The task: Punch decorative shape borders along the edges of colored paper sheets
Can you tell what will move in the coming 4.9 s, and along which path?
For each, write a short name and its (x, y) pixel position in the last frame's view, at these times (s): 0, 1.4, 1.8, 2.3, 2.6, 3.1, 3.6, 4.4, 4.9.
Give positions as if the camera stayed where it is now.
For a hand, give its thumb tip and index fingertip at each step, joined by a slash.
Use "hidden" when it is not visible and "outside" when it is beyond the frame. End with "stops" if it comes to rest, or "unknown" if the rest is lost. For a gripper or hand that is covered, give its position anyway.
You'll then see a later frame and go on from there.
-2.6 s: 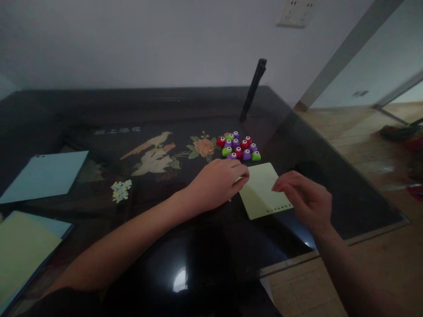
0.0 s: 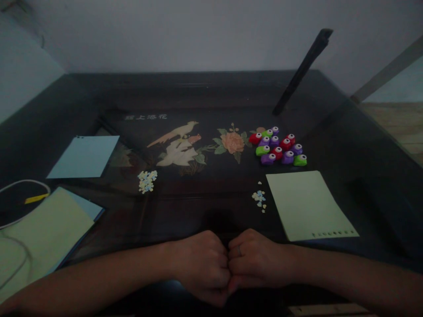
light green paper sheet with punched edge: (309, 205) (309, 205) (309, 205) (309, 205) (309, 205) (310, 207) (312, 206) (317, 205) (327, 177)
left hand: (231, 289)/(215, 285) (229, 287)/(214, 282) (228, 282)/(212, 279) (271, 307)/(269, 299) (320, 279)/(331, 247) (313, 273)/(318, 237) (312, 272)/(317, 237) (311, 272)/(317, 237) (287, 166)/(281, 119)
right hand: (225, 297)/(237, 281) (223, 296)/(236, 278) (222, 295)/(234, 275) (329, 210)/(324, 223) (322, 163)/(318, 169) (300, 172)/(303, 175) (307, 174)/(312, 176) (329, 197)/(315, 190) (344, 186)/(325, 179)

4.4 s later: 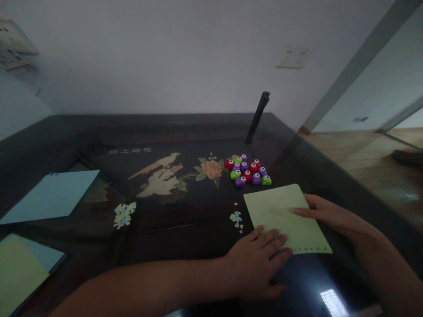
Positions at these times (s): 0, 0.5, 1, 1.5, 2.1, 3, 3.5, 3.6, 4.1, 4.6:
light green paper sheet with punched edge: (286, 218) (281, 191) (209, 177) stops
left hand: (291, 290)/(291, 251) (244, 184)/(233, 151) (189, 164)/(186, 160) (185, 156)/(192, 160) (199, 170)/(193, 164) (187, 159)/(192, 166) (192, 168)/(198, 157) (191, 168)/(201, 158) stops
right hand: (292, 210)/(283, 205) (291, 197)/(282, 193) (219, 181)/(218, 172) (218, 182)/(218, 175) (217, 185)/(215, 175) (217, 186)/(216, 176) (217, 186)/(215, 178) (217, 186)/(215, 179) (219, 183)/(219, 169) (234, 167)/(225, 161)

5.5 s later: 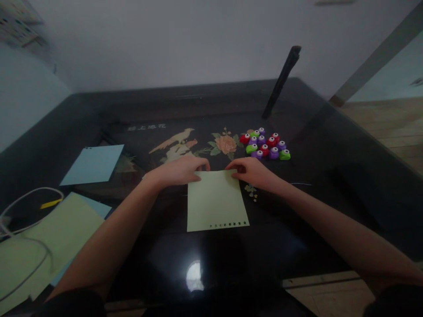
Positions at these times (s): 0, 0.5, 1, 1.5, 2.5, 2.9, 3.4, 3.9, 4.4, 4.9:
bunch of colorful mini craft punches: (264, 145) (264, 145) (264, 145) (264, 145) (261, 144) (230, 146) (220, 147) (219, 147) stops
left hand: (197, 178)/(207, 174) (198, 182)/(207, 179) (198, 182)/(208, 178) (197, 181)/(207, 177) (261, 156)/(258, 136) (222, 152)/(224, 137) (210, 135)/(213, 130) (213, 132)/(212, 133) (218, 141)/(218, 133) (218, 150)/(219, 138)
right hand: (234, 175)/(226, 171) (235, 176)/(227, 174) (236, 177)/(230, 174) (235, 179)/(230, 175) (255, 135)/(253, 128) (225, 134)/(224, 128) unknown

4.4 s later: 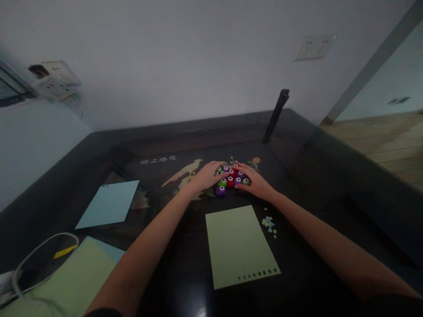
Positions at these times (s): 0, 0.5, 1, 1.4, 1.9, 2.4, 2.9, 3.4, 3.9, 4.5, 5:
light green paper sheet with punched edge: (238, 245) (238, 245) (238, 245) (238, 245) (238, 245) (238, 245) (238, 245) (238, 245) (238, 245) (237, 241) (239, 235)
left hand: (229, 173)/(227, 164) (230, 182)/(229, 169) (226, 193)/(229, 176) (228, 189)/(232, 171) (227, 189)/(232, 178) (230, 192)/(235, 183) (227, 211)/(237, 207) (217, 249)/(230, 247) (227, 263)/(232, 262) (231, 284)/(229, 281) (231, 272)/(230, 270)
right hand: (235, 186)/(233, 169) (233, 185)/(229, 170) (270, 225)/(260, 213) (274, 229)/(263, 222) (267, 230)/(260, 225) (269, 220)/(264, 218) (273, 213)/(266, 212) (273, 215)/(264, 216) (272, 221)/(265, 220) (263, 277)/(260, 275) (262, 268)/(258, 265)

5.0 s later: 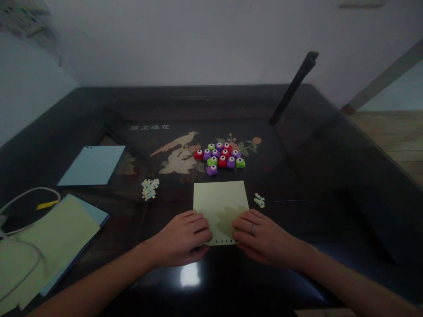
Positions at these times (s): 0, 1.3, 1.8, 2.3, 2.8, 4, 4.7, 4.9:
left hand: (207, 244)/(207, 241) outside/(212, 312) (218, 314)/(211, 303) (217, 312)/(210, 302) (217, 312)/(210, 301) (218, 316)/(212, 302) outside/(215, 303) outside/(215, 301)
right hand: (238, 244)/(235, 241) outside/(246, 309) (235, 309)/(242, 305) (235, 308)/(240, 302) (236, 311)/(240, 303) (235, 311)/(241, 305) outside/(240, 305) outside/(238, 304)

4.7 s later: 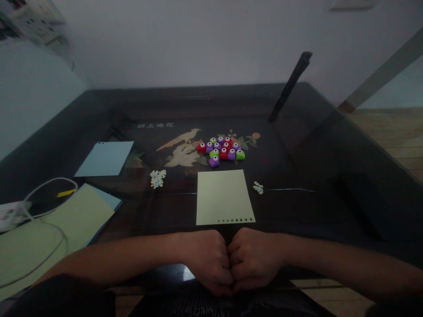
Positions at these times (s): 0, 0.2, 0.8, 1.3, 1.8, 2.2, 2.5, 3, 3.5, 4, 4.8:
left hand: (228, 296)/(218, 278) (227, 298)/(218, 277) (227, 292)/(217, 276) (227, 287)/(218, 277) (227, 285)/(217, 276) (231, 277)/(219, 268) (211, 183)/(213, 182) (208, 185)/(209, 169) (207, 187)/(207, 170) stops
right hand: (233, 295)/(240, 279) (233, 297)/(239, 279) (232, 295)/(239, 280) (231, 293)/(240, 280) (231, 296)/(239, 279) (233, 281)/(244, 269) (249, 179)/(249, 183) (235, 182)/(236, 166) (234, 184)/(237, 169) (239, 178)/(237, 173) (242, 174)/(236, 174)

